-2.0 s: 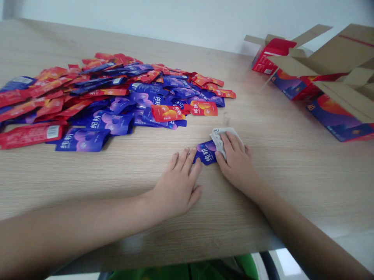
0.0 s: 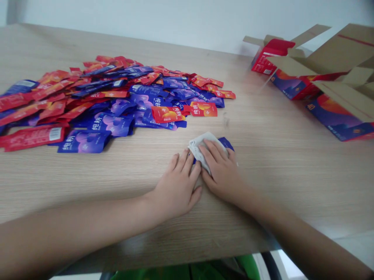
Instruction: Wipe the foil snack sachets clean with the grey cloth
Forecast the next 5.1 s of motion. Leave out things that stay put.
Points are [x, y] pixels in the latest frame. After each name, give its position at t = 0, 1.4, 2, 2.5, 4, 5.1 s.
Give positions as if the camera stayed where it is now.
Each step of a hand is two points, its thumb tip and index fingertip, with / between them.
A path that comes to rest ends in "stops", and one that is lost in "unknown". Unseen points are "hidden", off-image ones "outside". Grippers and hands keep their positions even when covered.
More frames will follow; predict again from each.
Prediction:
grey cloth: [207, 150] [208, 149] [214, 146] [219, 145] [212, 148] [224, 143]
right hand: [203, 166]/[200, 147] [205, 164]/[201, 146] [209, 160]/[207, 142] [212, 158]/[210, 140] [207, 163]/[206, 144] [216, 155]/[217, 137]

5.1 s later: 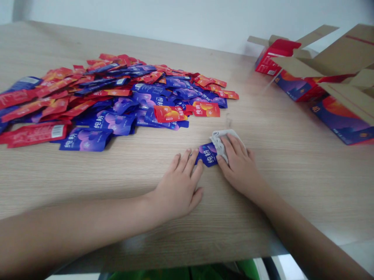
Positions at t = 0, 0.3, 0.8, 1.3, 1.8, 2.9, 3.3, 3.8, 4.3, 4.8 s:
grey cloth: [227, 144] [208, 150] [208, 150] [210, 150] [212, 150] [225, 145] [225, 145] [220, 147] [215, 148] [208, 151]
right hand: [218, 156]/[219, 138] [204, 169]/[201, 149] [204, 169]/[201, 148] [206, 167]/[203, 148] [208, 166]/[207, 145] [215, 158]/[218, 140] [215, 158]/[218, 139] [211, 160]/[212, 142] [209, 162]/[209, 143] [203, 169]/[200, 148]

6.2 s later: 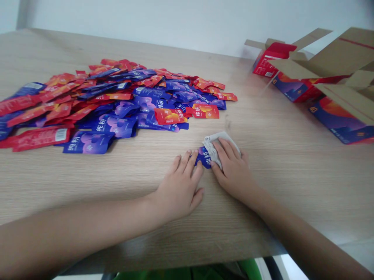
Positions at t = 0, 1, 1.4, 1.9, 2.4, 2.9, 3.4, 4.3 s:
grey cloth: [221, 148] [212, 151] [218, 149] [213, 151] [210, 151] [212, 150] [221, 149] [211, 151]
right hand: [213, 162]/[213, 144] [208, 166]/[205, 148] [210, 162]/[210, 144] [208, 166]/[206, 147] [207, 166]/[204, 148] [209, 164]/[206, 146] [212, 164]/[213, 145] [207, 167]/[204, 149]

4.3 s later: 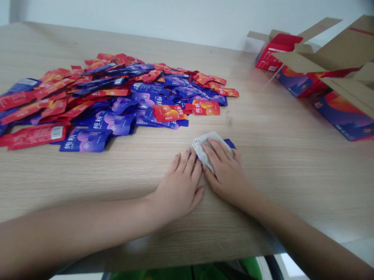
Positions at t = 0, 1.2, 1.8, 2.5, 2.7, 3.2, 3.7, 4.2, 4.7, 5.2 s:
grey cloth: [211, 149] [213, 147] [213, 148] [229, 144] [209, 149] [209, 149] [211, 149] [218, 147] [221, 145] [227, 143]
right hand: [207, 165]/[204, 146] [208, 163]/[206, 143] [208, 163]/[205, 144] [218, 155]/[223, 137] [204, 168]/[201, 147] [205, 167]/[202, 147] [207, 166]/[205, 146] [211, 161]/[211, 141] [212, 159]/[214, 140] [217, 155]/[218, 137]

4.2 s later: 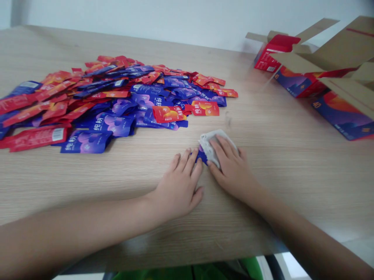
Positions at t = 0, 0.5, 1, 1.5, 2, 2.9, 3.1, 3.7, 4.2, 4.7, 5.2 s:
grey cloth: [217, 147] [221, 145] [226, 143] [230, 142] [227, 143] [228, 143] [207, 150] [222, 145] [226, 143] [226, 143] [223, 144]
right hand: [211, 161]/[211, 142] [212, 159]/[213, 141] [217, 155]/[218, 137] [220, 152]/[222, 135] [217, 154]/[219, 137] [218, 154]/[221, 137] [203, 169]/[200, 148] [214, 159]/[214, 140] [216, 156]/[217, 138] [217, 155]/[219, 137] [214, 159]/[216, 140]

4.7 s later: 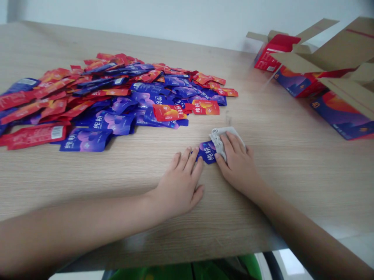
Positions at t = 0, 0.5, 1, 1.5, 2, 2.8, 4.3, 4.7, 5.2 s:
grey cloth: [226, 142] [223, 143] [212, 147] [214, 147] [208, 149] [218, 144] [209, 147] stops
right hand: [217, 154]/[219, 136] [214, 157]/[216, 139] [207, 165]/[206, 144] [208, 163]/[208, 144] [205, 167]/[202, 147] [210, 159]/[211, 140] [206, 166]/[202, 147] [207, 164]/[205, 144] [207, 164]/[204, 144]

